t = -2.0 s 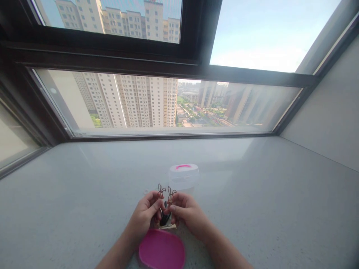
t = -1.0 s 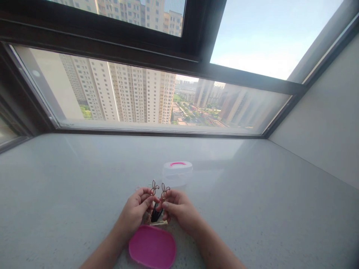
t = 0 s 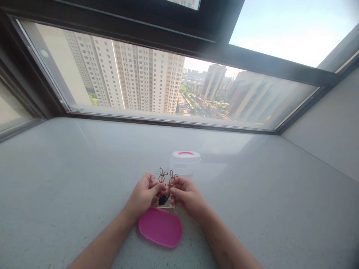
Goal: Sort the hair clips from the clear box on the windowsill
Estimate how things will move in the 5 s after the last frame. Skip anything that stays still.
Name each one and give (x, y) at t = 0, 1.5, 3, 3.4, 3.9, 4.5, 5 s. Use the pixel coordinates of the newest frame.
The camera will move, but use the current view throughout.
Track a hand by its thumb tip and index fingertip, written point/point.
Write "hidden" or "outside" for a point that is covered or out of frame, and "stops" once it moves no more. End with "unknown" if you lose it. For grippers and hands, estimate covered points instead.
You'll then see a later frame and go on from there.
gold bunny-shaped hair clip: (162, 177) (163, 182) (168, 184) (167, 179) (155, 176) (155, 175) (160, 174)
gold bunny-shaped hair clip: (172, 179) (166, 182) (173, 180) (181, 174) (183, 174) (180, 174) (175, 177)
left hand: (166, 184)/(155, 183) (167, 187)/(167, 185) (172, 190)/(171, 199) (170, 189)/(171, 185) (158, 179)/(158, 179) (157, 183)/(156, 183) (156, 177)/(158, 172)
right hand: (171, 190)/(171, 186) (170, 188)/(165, 187) (171, 185)/(170, 189) (177, 179)/(173, 181) (183, 173)/(178, 177) (178, 178)/(174, 180) (172, 184)/(168, 184)

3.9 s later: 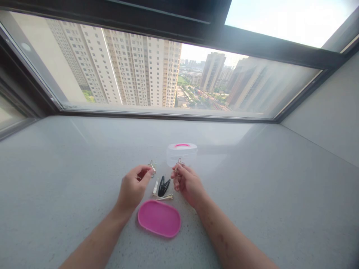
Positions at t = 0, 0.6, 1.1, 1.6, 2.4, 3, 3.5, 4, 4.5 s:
gold bunny-shaped hair clip: (152, 169) (152, 169) (156, 167) (153, 169) (159, 178) (158, 168) (156, 169) (155, 168) (157, 171)
gold bunny-shaped hair clip: (179, 166) (177, 166) (171, 169) (170, 172) (173, 167) (174, 166) (174, 166) (170, 167) (179, 163)
left hand: (154, 172)/(155, 172) (154, 176)/(154, 176) (153, 170)/(154, 166) (157, 171)/(159, 172) (165, 181)/(161, 179) (159, 173)/(157, 173) (159, 173)/(158, 176) (161, 174)/(161, 177) (163, 178)/(166, 176)
right hand: (179, 165)/(174, 169) (174, 170)/(171, 172) (168, 176)/(165, 177) (168, 177)/(162, 175) (175, 175)/(169, 174) (184, 163)/(181, 179) (182, 164)/(179, 180) (176, 170)/(172, 181) (180, 167)/(179, 180)

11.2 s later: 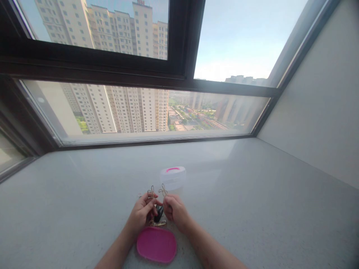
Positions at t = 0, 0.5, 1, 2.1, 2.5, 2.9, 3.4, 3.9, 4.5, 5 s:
left hand: (157, 199)/(157, 197) (157, 198)/(156, 197) (158, 199)/(158, 199) (153, 200)/(154, 208) (151, 197)/(153, 206) (151, 197)/(152, 205) (151, 195)/(152, 201) (151, 195)/(151, 204) (155, 198)/(156, 205) (153, 197)/(155, 203)

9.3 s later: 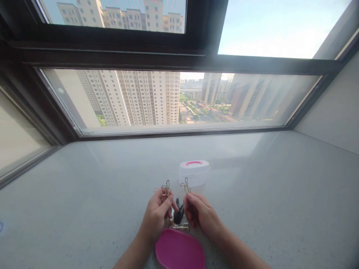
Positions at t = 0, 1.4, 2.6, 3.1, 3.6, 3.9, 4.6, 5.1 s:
gold bunny-shaped hair clip: (167, 189) (168, 190) (168, 189) (168, 188) (168, 189) (170, 191) (181, 201) (180, 202)
left hand: (173, 196)/(173, 196) (174, 195)/(175, 195) (176, 196)/(176, 203) (175, 197)/(177, 202) (176, 199)/(178, 202) (178, 199)/(179, 204) (183, 206)/(182, 218) (185, 207)/(187, 217)
right hand: (187, 194)/(186, 209) (188, 193)/(189, 209) (188, 193)/(187, 210) (189, 194)/(187, 210) (189, 194)/(187, 210) (189, 193)/(187, 209) (190, 190)/(181, 197) (193, 189)/(184, 196)

